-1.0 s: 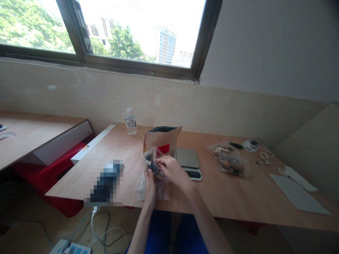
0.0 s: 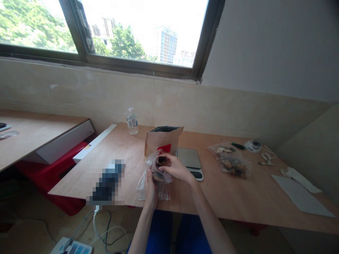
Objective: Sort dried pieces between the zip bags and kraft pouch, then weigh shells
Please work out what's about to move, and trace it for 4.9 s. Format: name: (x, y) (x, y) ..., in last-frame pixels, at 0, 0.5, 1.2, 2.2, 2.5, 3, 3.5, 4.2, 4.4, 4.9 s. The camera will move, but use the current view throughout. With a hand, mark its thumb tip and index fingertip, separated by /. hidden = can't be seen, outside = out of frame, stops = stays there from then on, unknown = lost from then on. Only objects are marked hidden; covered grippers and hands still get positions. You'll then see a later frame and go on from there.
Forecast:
long dark dried piece: (162, 160) (172, 117) (164, 130) hidden hidden hidden hidden hidden hidden hidden
brown dried piece: hidden hidden hidden hidden hidden hidden (166, 167) (173, 148) (182, 118) (170, 128)
left hand: (150, 170)/(153, 164) (148, 170)/(152, 164) (149, 170)/(154, 165) (155, 175)/(152, 162) (156, 176)/(153, 164) (157, 174)/(157, 166) stops
right hand: (158, 169)/(157, 158) (170, 119)/(175, 114) (161, 130)/(157, 129) (171, 143)/(164, 145) (163, 174)/(158, 171) (161, 178)/(158, 171) (161, 176)/(158, 170) (169, 154)/(166, 146) (176, 122)/(176, 115) (170, 130)/(164, 126)

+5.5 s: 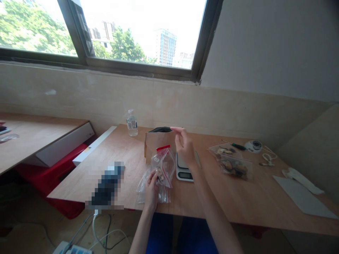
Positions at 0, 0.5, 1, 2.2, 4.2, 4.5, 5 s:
clear zip bag with red seal: (164, 168) (164, 169) (167, 172) (165, 169) (155, 191) (156, 188) (159, 184)
small tan dried piece: (160, 176) (163, 175) (166, 172) (180, 150) hidden hidden hidden
left hand: (157, 174)/(156, 170) (160, 175)/(159, 169) (160, 174)/(160, 170) (160, 176)/(158, 170) (148, 173)/(153, 169) (152, 174)/(153, 171) (161, 176)/(161, 170)
right hand: (176, 136)/(170, 130) (166, 171)/(161, 169) (164, 180)/(162, 172) (183, 148)/(181, 143) (164, 171)/(164, 167) (166, 169)/(168, 166) (167, 169)/(168, 163)

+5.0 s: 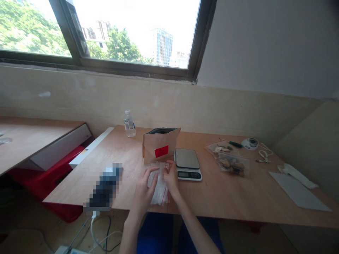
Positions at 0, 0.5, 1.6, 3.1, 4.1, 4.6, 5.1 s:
clear zip bag with red seal: (158, 184) (155, 183) (155, 182) (145, 186) (145, 186) (145, 186) hidden
clear zip bag with red seal: (233, 166) (233, 166) (234, 167) (158, 172) (169, 171) (168, 167) (159, 168)
left hand: (159, 176)/(159, 170) (162, 183)/(160, 173) (165, 177)/(168, 177) (166, 177)/(166, 181) (172, 180)/(174, 184) (162, 174)/(165, 169) (162, 173)/(158, 165)
right hand: (165, 169)/(166, 162) (166, 172)/(164, 164) (225, 165)/(226, 162) (170, 180)/(170, 180) (187, 164)/(187, 168) (182, 159)/(181, 161) (166, 165)/(160, 163)

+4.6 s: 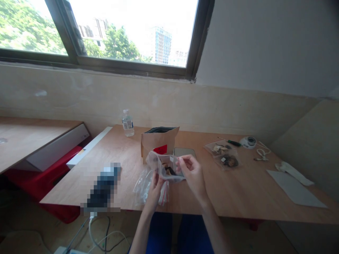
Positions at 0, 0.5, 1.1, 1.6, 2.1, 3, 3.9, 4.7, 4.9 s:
clear zip bag with red seal: (166, 167) (158, 168) (159, 168) (159, 171) (158, 171) (160, 169) (160, 169) (165, 165) (166, 166)
dark brown dried piece: hidden hidden (165, 167) (165, 168) (165, 170) (163, 125) hidden hidden hidden
left hand: (161, 173)/(164, 169) (161, 172)/(157, 164) (160, 173)/(157, 163) (156, 172)/(156, 165) (154, 173)/(156, 167) (153, 171)/(157, 166) (155, 174)/(156, 164) (167, 178)/(165, 169) (165, 177)/(164, 169)
right hand: (181, 158)/(180, 160) (165, 164)/(159, 162) (161, 176)/(153, 157) (163, 173)/(158, 166) (164, 174)/(159, 170) (163, 127)/(159, 118) (167, 156)/(159, 157) (168, 175)/(164, 168) (167, 175)/(166, 170)

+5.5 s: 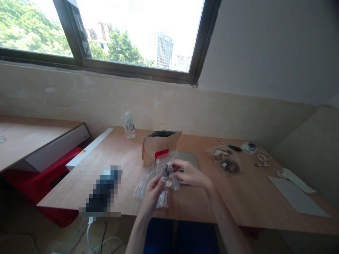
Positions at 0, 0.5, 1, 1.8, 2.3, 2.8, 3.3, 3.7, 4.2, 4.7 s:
clear zip bag with red seal: (167, 174) (165, 170) (163, 169) (163, 169) (159, 166) (163, 170) (157, 170) (156, 170) (156, 171) (162, 173)
reddish brown dried piece: (174, 169) (177, 159) (172, 131) hidden hidden hidden hidden hidden hidden hidden
tan and black dried pieces: hidden (164, 173) (162, 174) (161, 174) (161, 172) (167, 171) (182, 132) (164, 133) hidden hidden
left hand: (164, 179)/(167, 174) (163, 178)/(163, 172) (158, 178)/(158, 172) (156, 178)/(158, 172) (156, 177)/(158, 170) (155, 176)/(160, 171) (146, 173)/(151, 168) (145, 173)/(150, 171) (146, 173)/(151, 170) (158, 179)/(160, 174)
right hand: (172, 176)/(168, 173) (174, 166)/(170, 157) (170, 131)/(169, 127) (168, 136)/(163, 133) (170, 171)/(164, 164) (167, 175)/(161, 168) (181, 136)/(183, 127) (168, 138)/(162, 128) (168, 136)/(163, 136) (168, 161)/(168, 157)

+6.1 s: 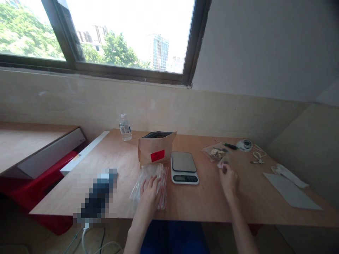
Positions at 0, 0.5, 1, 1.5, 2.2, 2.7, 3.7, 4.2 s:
clear zip bag with red seal: (151, 183) (146, 191) stops
clear zip bag of dark pieces: (225, 164) (177, 187) (173, 182) (170, 179) (166, 181) (164, 181) (166, 180) (185, 183)
left hand: (159, 187)/(162, 181) (164, 181)/(173, 193) (171, 185)/(164, 179) (175, 187)/(171, 188) (172, 185)/(174, 182) (172, 184)/(173, 188) (176, 189)/(177, 192) unknown
right hand: (221, 167)/(219, 167) (184, 194)/(178, 197) (178, 192)/(176, 199) (179, 187)/(176, 186) (178, 187)/(175, 190) (174, 190)/(170, 191) (183, 183)/(183, 184) (205, 179)/(205, 182)

